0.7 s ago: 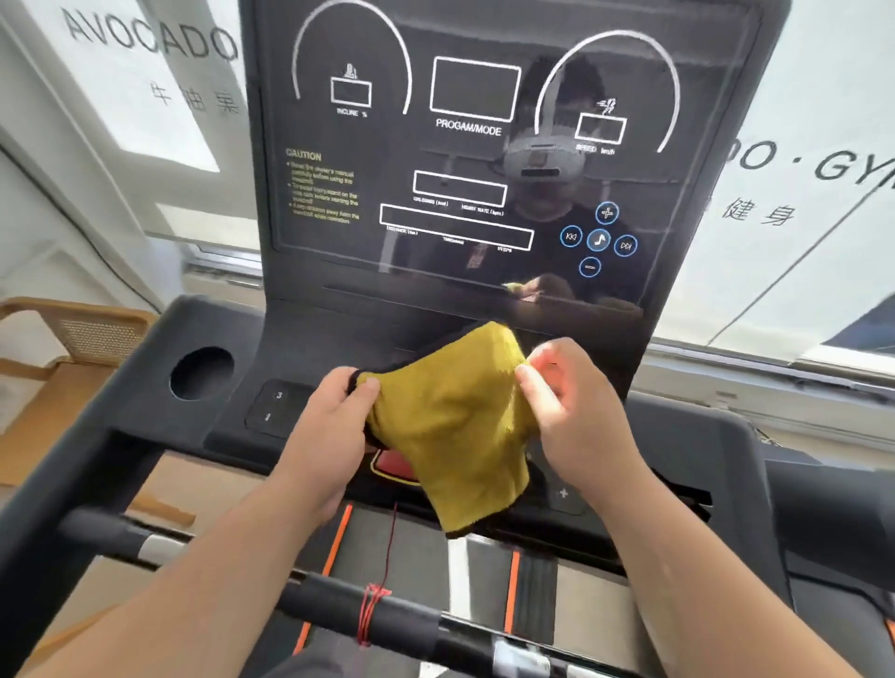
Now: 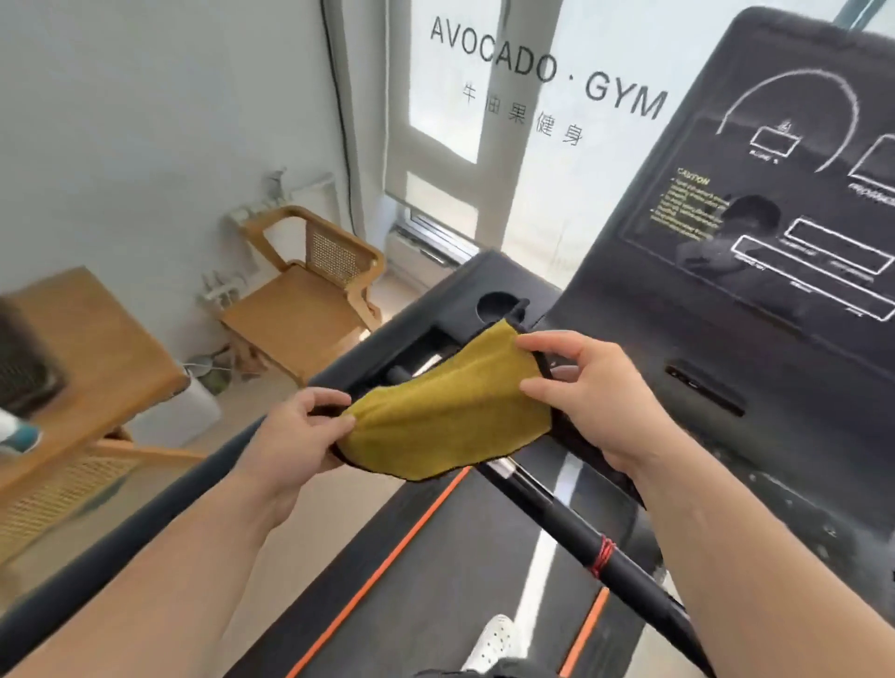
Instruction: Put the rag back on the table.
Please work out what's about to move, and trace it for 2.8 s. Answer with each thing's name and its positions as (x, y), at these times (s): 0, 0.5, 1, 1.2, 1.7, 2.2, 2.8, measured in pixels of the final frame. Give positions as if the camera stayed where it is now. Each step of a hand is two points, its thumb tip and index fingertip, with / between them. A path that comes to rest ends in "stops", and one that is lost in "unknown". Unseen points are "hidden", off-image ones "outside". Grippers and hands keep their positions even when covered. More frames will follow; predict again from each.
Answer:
yellow rag with black trim: (447, 410) (77, 568) outside outside outside outside outside
left hand: (354, 422)/(354, 401) outside outside outside outside outside outside
right hand: (521, 384)/(514, 342) (178, 528)/(136, 506) outside outside outside outside outside

